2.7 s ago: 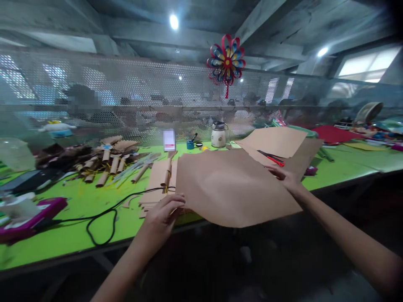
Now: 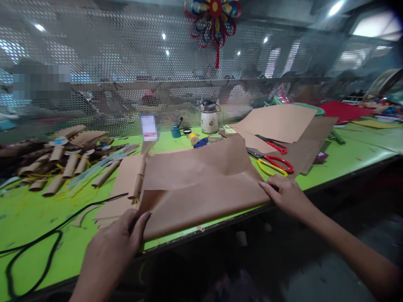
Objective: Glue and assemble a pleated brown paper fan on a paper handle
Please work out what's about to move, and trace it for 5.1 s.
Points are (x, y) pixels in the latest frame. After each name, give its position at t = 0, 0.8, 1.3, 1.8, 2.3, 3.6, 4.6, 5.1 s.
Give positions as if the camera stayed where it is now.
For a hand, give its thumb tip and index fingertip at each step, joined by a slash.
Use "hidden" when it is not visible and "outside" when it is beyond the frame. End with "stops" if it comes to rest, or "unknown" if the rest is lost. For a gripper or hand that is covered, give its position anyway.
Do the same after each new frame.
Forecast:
right hand: (261, 184)/(266, 192) (260, 186)/(269, 193) (259, 186)/(268, 192) (260, 187)/(268, 192) (261, 186)/(267, 190) (258, 183)/(263, 187) (258, 184)/(262, 184) (260, 190)/(261, 191)

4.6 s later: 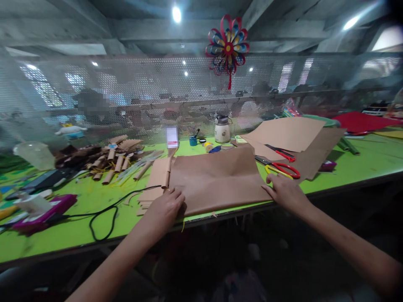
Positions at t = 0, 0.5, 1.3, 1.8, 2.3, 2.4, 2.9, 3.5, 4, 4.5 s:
left hand: (182, 202)/(183, 209) (205, 234)/(200, 203) (217, 235)/(211, 206) (220, 242)/(217, 207) (224, 242)/(217, 207) (224, 242)/(217, 208) (224, 239)/(215, 208) (208, 240)/(197, 214) (180, 240)/(175, 221) (203, 238)/(198, 216)
right hand: (265, 185)/(269, 185) (265, 189)/(267, 190) (270, 196)/(268, 196) (268, 197)/(253, 191) (232, 228)/(218, 210) (234, 227)/(219, 209) (275, 226)/(251, 201) (287, 220)/(269, 196) (287, 219)/(270, 196) (244, 236)/(221, 212)

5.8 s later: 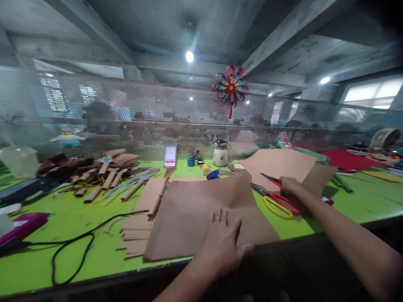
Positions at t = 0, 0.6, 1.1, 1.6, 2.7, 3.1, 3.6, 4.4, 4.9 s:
red-handled scissors: (275, 180) (280, 173) (293, 219) (313, 244) (312, 248) (318, 252) (316, 254) (302, 253) (301, 256)
left hand: (253, 250)/(240, 220) (248, 220)/(234, 214) (244, 210)/(239, 213) (243, 207)/(237, 208) (264, 236)/(262, 233) (264, 236)/(262, 232) (263, 235)/(262, 232) (263, 233)/(262, 228) (262, 232)/(261, 228)
right hand: (279, 187)/(281, 184) (281, 183)/(285, 183) (301, 229)/(293, 220) (320, 257)/(308, 246) (318, 259)/(308, 250) (328, 264)/(313, 253) (326, 267)/(314, 257) (302, 263)/(299, 259) (303, 266)/(298, 260)

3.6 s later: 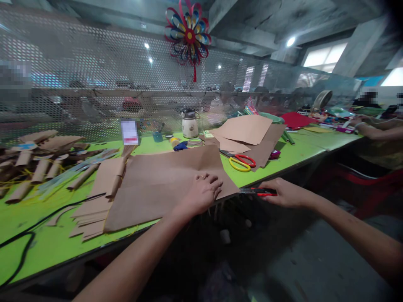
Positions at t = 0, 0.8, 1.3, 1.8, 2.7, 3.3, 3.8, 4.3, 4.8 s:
red-handled scissors: (258, 192) (247, 194) (247, 195) (244, 196) (240, 198) (229, 203) (229, 203) (228, 206) (220, 209)
right hand: (265, 198)/(259, 194) (250, 201)/(249, 198) (250, 202)/(248, 199) (247, 202)/(249, 201) (246, 204)/(246, 203) (235, 209)/(238, 208) (236, 209)/(239, 208) (232, 213)/(234, 211) (224, 217)/(225, 214)

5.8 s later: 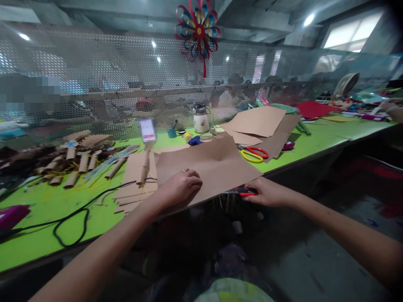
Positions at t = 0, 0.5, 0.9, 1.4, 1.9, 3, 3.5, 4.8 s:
red-handled scissors: (242, 192) (241, 194) (235, 195) (232, 197) (224, 202) (218, 203) (215, 206) (204, 209)
left hand: (203, 185)/(204, 188) (200, 187)/(205, 185) (200, 187)/(205, 185) (200, 187)/(205, 185) (200, 187)/(205, 185) (177, 193)/(183, 191) (178, 193)/(183, 191) (175, 193)/(182, 190)
right hand: (246, 199)/(248, 198) (246, 200)/(247, 198) (239, 201)/(240, 200) (236, 204)/(236, 202) (229, 208)/(230, 206) (223, 209)/(226, 209) (219, 212)/(223, 211) (208, 216)/(211, 215)

